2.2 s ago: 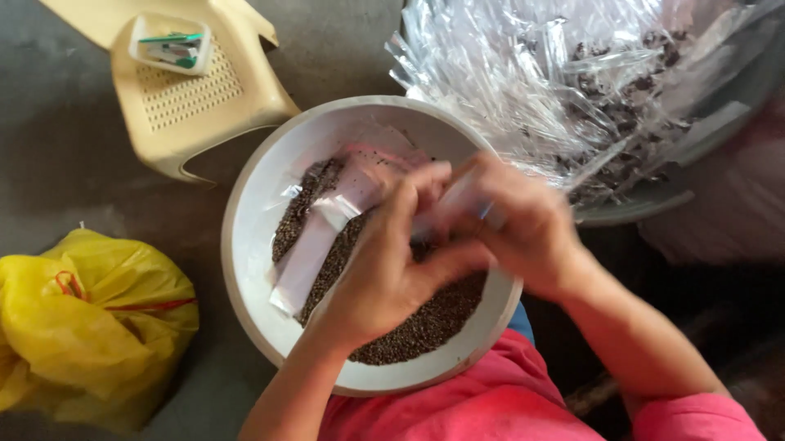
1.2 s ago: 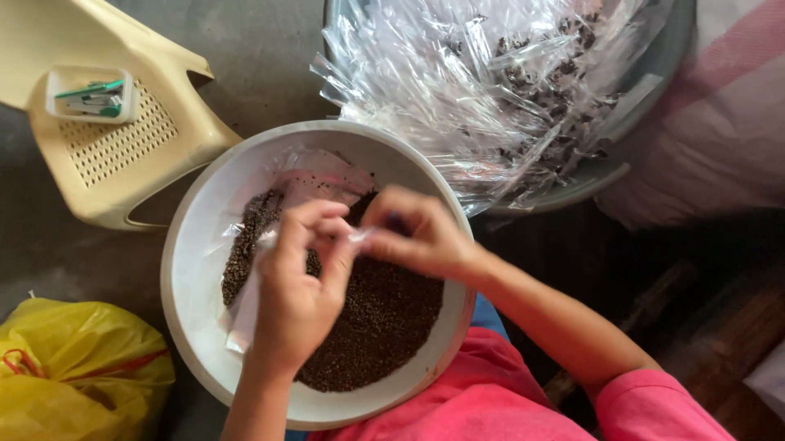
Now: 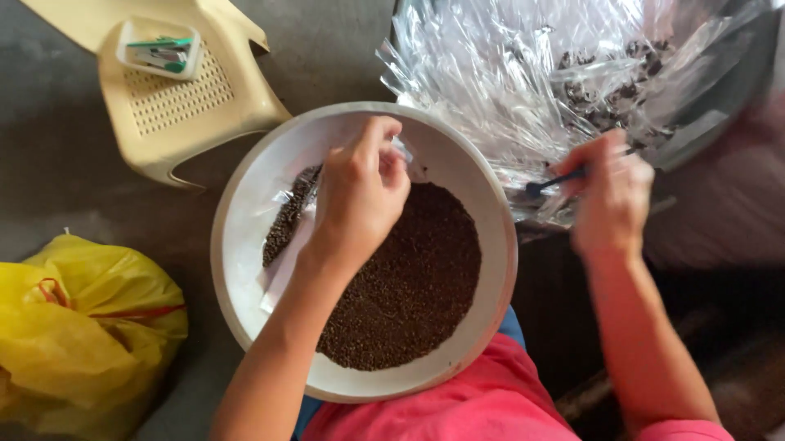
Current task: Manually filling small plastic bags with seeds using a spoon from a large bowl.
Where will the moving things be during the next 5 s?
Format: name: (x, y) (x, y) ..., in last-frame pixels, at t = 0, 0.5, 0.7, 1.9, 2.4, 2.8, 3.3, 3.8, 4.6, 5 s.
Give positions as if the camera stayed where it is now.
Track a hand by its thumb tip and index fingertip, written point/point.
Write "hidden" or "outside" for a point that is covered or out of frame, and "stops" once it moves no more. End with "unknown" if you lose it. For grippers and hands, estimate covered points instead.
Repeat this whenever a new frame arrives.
small blue plastic spoon: (564, 179) (402, 208) (402, 235) hidden hidden (438, 182) (451, 220) (463, 245) (601, 171) (427, 214)
narrow clear plastic bag: (397, 149) (386, 250) (372, 371) (379, 232) (425, 200) (418, 221) (402, 229) (383, 195) hidden hidden
narrow clear plastic bag: hidden hidden hidden hidden hidden hidden hidden hidden (397, 162) (367, 217)
left hand: (393, 162)/(398, 142) (396, 315)/(386, 302) (372, 381)/(300, 355) (412, 238)/(368, 209) (368, 190)/(371, 185) (400, 221)/(426, 222) (411, 225)/(401, 218) (351, 141)/(348, 150) (393, 152)/(391, 160) (388, 198)/(399, 176)
right hand: (601, 139)/(556, 162) (391, 234)/(374, 224) (398, 242)/(400, 248) (397, 261)/(393, 243) (478, 220)/(468, 219) (423, 186)/(424, 186) (420, 226)/(418, 233) (434, 237)/(434, 235) (625, 135)/(585, 150) (408, 225)/(396, 185)

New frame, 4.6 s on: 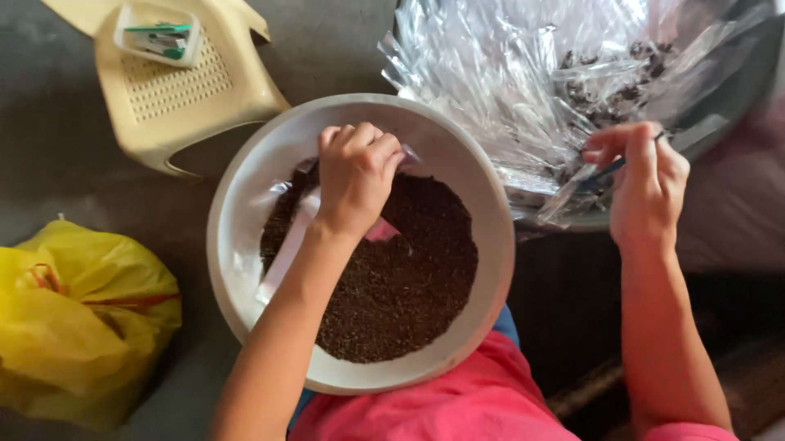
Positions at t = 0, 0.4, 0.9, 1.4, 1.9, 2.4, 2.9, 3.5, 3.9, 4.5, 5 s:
small blue plastic spoon: (610, 168) (434, 208) (419, 243) (451, 224) (496, 197) (563, 156) (443, 206) (475, 223) (513, 204) (566, 177) (424, 228)
narrow clear plastic bag: (405, 157) (375, 210) (330, 347) (410, 278) (385, 246) (454, 192) (419, 205) (429, 229) (422, 148) hidden hidden
narrow clear plastic bag: hidden hidden hidden hidden hidden hidden hidden hidden hidden (422, 181) (358, 239)
left hand: (400, 147)/(399, 155) (397, 191)/(408, 168) (405, 351)/(325, 333) (449, 286)/(418, 251) (439, 258)/(379, 221) (398, 223)/(402, 230) (413, 236)/(431, 242) (434, 261)/(426, 247) (344, 106)/(342, 101) (417, 188)/(420, 180) (389, 229)/(386, 219)
right hand: (635, 131)/(594, 146) (416, 219)/(404, 179) (415, 251)/(416, 259) (482, 225)/(480, 229) (403, 268)/(389, 254) (512, 174)/(519, 173) (428, 204)/(434, 208) (436, 239)/(434, 236) (504, 213)/(501, 208) (600, 139)/(559, 155) (401, 242)/(389, 227)

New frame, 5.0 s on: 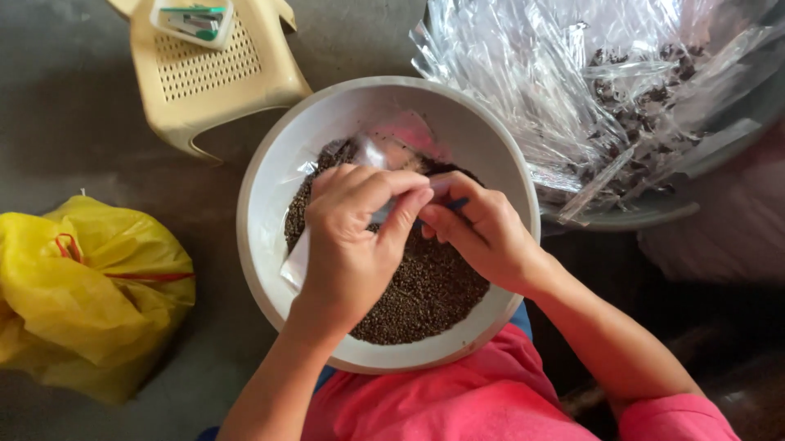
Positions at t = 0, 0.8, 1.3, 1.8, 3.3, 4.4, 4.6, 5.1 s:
small blue plastic spoon: (455, 205) (487, 204) hidden hidden (470, 220) (618, 154) hidden hidden
narrow clear plastic bag: (392, 208) (416, 277) (409, 208) (451, 170) (427, 214) hidden hidden hidden
left hand: (429, 195)/(429, 184) (442, 292)/(425, 279) (452, 225)/(406, 195) (424, 195)/(424, 179) (430, 209)/(430, 192) (405, 148)/(413, 129) (401, 221)/(414, 218) (429, 195)/(433, 187)
right hand: (431, 217)/(419, 202) (488, 173)/(475, 202) (424, 266)/(415, 244) (528, 169)/(528, 182) (434, 232)/(435, 215) (591, 151)/(586, 143) (598, 150)/(603, 131) (655, 109)/(637, 117)

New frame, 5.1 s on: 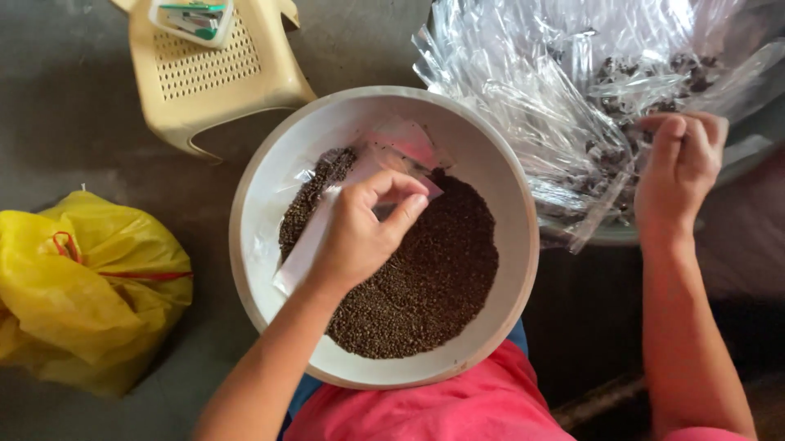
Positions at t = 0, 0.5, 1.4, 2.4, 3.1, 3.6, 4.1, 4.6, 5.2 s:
small blue plastic spoon: hidden hidden (478, 245) (467, 196) (486, 226) (451, 265) (470, 200) (474, 235) (664, 175)
narrow clear plastic bag: (420, 186) (461, 198) (386, 219) (393, 288) (447, 223) (398, 233) (429, 212) (407, 181) hidden
left hand: (421, 206)/(426, 198) (458, 218)/(463, 198) (342, 150)/(328, 131) (433, 294)/(409, 280) (484, 262)/(460, 186) (395, 205)/(408, 179) (423, 222)/(424, 207) (383, 142)/(383, 154) (423, 226)/(431, 221)
right hand: (657, 121)/(639, 128) (433, 241)/(419, 243) (508, 222)/(494, 189) (468, 173)/(457, 199) (479, 237)/(445, 211) (424, 260)/(422, 256) (429, 218)/(430, 212) (445, 229)/(441, 226) (639, 161)/(639, 154)

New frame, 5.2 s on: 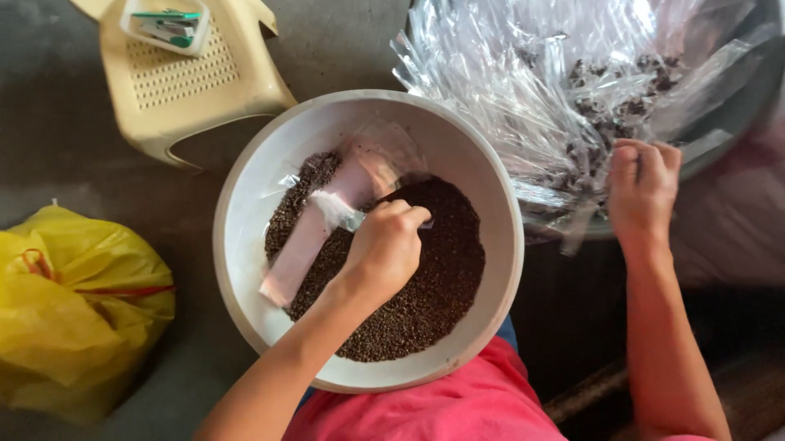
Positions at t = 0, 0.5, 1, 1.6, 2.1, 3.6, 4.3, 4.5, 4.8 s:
small blue plastic spoon: (639, 167) (410, 206) (454, 203) (449, 252) (443, 298) (602, 154) (459, 196) (414, 209) (436, 222)
narrow clear plastic bag: (356, 218) (389, 238) (386, 297) (398, 227) (394, 260) hidden hidden hidden hidden
narrow clear plastic bag: hidden hidden hidden hidden hidden (414, 166) (375, 208) (385, 302) (392, 290)
left hand: (410, 227)/(418, 221) (443, 337)/(405, 341) (436, 305)/(403, 292) (452, 259)/(400, 198) (370, 183)/(386, 175) (412, 149)/(415, 148) (428, 248)/(431, 235) (422, 341)/(388, 343) (419, 309)/(390, 299)
right hand: (615, 154)/(615, 147) (405, 237)/(394, 233) (449, 187)/(443, 213) (412, 255)/(401, 223) (437, 275)/(416, 277) (588, 151)/(591, 142) (395, 241)/(384, 227) (411, 226)/(408, 230) (439, 198)/(432, 223)

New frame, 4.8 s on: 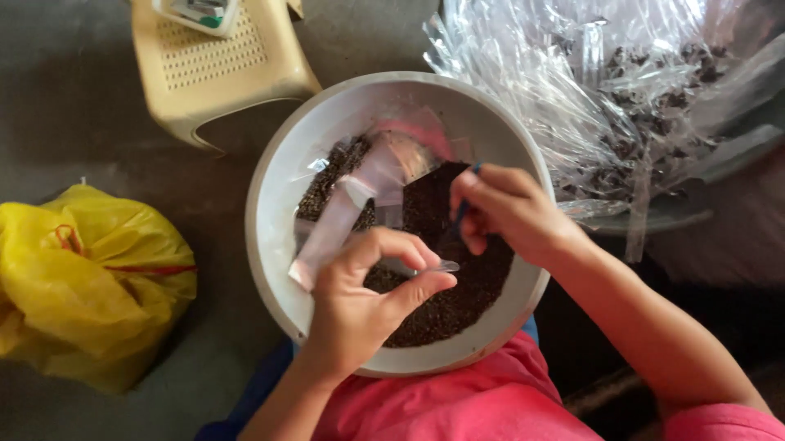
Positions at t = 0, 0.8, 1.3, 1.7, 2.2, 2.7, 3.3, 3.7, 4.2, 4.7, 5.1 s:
small blue plastic spoon: (464, 206) (529, 200) (493, 250) (478, 166) (492, 195) (505, 231) (611, 174) (433, 195) (488, 202) (557, 170) (630, 137)
narrow clear plastic bag: (423, 266) (479, 190) (423, 172) (450, 171) (451, 198) (419, 135) hidden hidden hidden hidden hidden
narrow clear plastic bag: hidden hidden hidden hidden hidden hidden (451, 139) (452, 254) (436, 276) (435, 216) (507, 175)
left hand: (449, 287)/(421, 274) (508, 237)/(481, 173) (428, 181)/(443, 164) (437, 184)/(463, 197) (453, 195)/(447, 187) (367, 55)/(371, 66) (449, 133)/(449, 124) (462, 275)/(451, 258) (456, 291)/(434, 273) (488, 224)/(443, 179) (424, 192)/(438, 206)
right hand: (468, 181)/(460, 207) (495, 189)/(493, 181) (476, 235)/(451, 236) (454, 160)/(460, 166) (471, 191)/(470, 204) (475, 214)/(476, 222) (638, 145)/(594, 162) (429, 226)/(414, 212) (488, 177)/(478, 207) (433, 251)/(415, 212) (573, 149)/(571, 149)

